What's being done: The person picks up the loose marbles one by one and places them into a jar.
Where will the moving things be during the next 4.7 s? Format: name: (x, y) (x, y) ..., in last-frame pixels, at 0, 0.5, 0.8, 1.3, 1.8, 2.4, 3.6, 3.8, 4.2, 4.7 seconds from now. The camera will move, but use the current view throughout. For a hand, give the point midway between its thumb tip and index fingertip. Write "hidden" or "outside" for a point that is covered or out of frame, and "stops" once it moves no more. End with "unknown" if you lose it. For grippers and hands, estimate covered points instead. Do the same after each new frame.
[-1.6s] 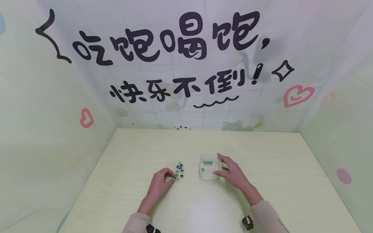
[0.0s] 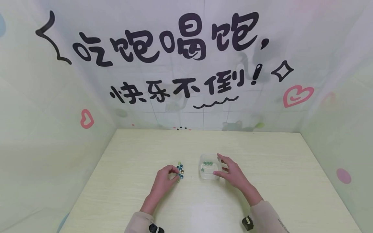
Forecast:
blue glass marble: (179, 174) (184, 173) (188, 171) (194, 169) (199, 168) (217, 164) stops
left hand: (174, 174) (179, 173) (182, 171) (188, 169) (192, 167) (196, 166) (183, 162) (181, 162) (178, 163) (175, 166)

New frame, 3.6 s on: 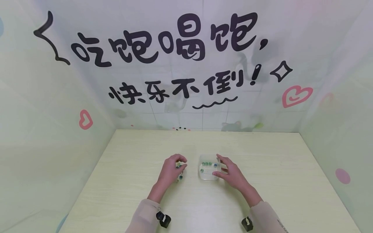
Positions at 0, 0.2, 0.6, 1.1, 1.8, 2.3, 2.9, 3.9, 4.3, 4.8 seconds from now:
left hand: (182, 163) (180, 162) (177, 164) (174, 167) (172, 175) (173, 179) (173, 180) (173, 181) (172, 179) (173, 177)

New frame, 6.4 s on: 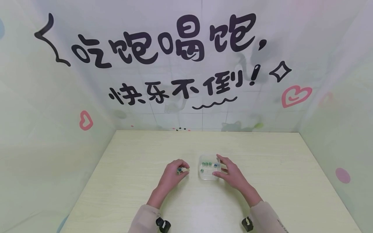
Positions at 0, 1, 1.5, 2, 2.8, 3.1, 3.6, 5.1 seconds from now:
pale yellow glass marble: (188, 170) (198, 167) (201, 167) (201, 168) hidden hidden hidden hidden
left hand: (184, 170) (192, 167) (196, 167) (195, 167) (185, 167) (183, 168) (179, 170) (173, 175)

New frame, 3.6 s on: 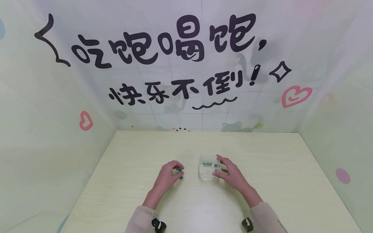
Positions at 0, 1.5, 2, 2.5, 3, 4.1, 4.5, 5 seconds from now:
green glass marble: hidden (176, 176) (176, 176) (176, 176) (176, 176) (177, 174) (178, 172) (181, 170)
left hand: (179, 170) (173, 176) (172, 176) (171, 177) (171, 177) (173, 175) (174, 173) (177, 169)

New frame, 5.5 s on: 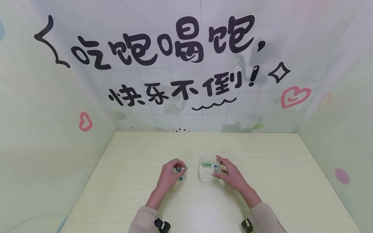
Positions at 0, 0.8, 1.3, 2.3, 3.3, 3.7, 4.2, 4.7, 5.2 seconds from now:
green glass marble: (186, 168) (197, 166) (201, 172) stops
left hand: (181, 168) (191, 166) (196, 166) (181, 168) (174, 173) stops

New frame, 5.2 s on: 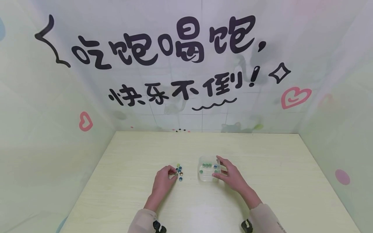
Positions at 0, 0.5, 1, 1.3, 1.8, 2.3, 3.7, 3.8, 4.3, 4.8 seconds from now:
green glass marble: (177, 174) (178, 173) (180, 170) (183, 170) (188, 168) (191, 167) (211, 172) stops
left hand: (172, 174) (173, 173) (176, 171) (178, 170) (184, 167) (187, 167) (194, 168) (192, 168) (185, 169) (182, 171)

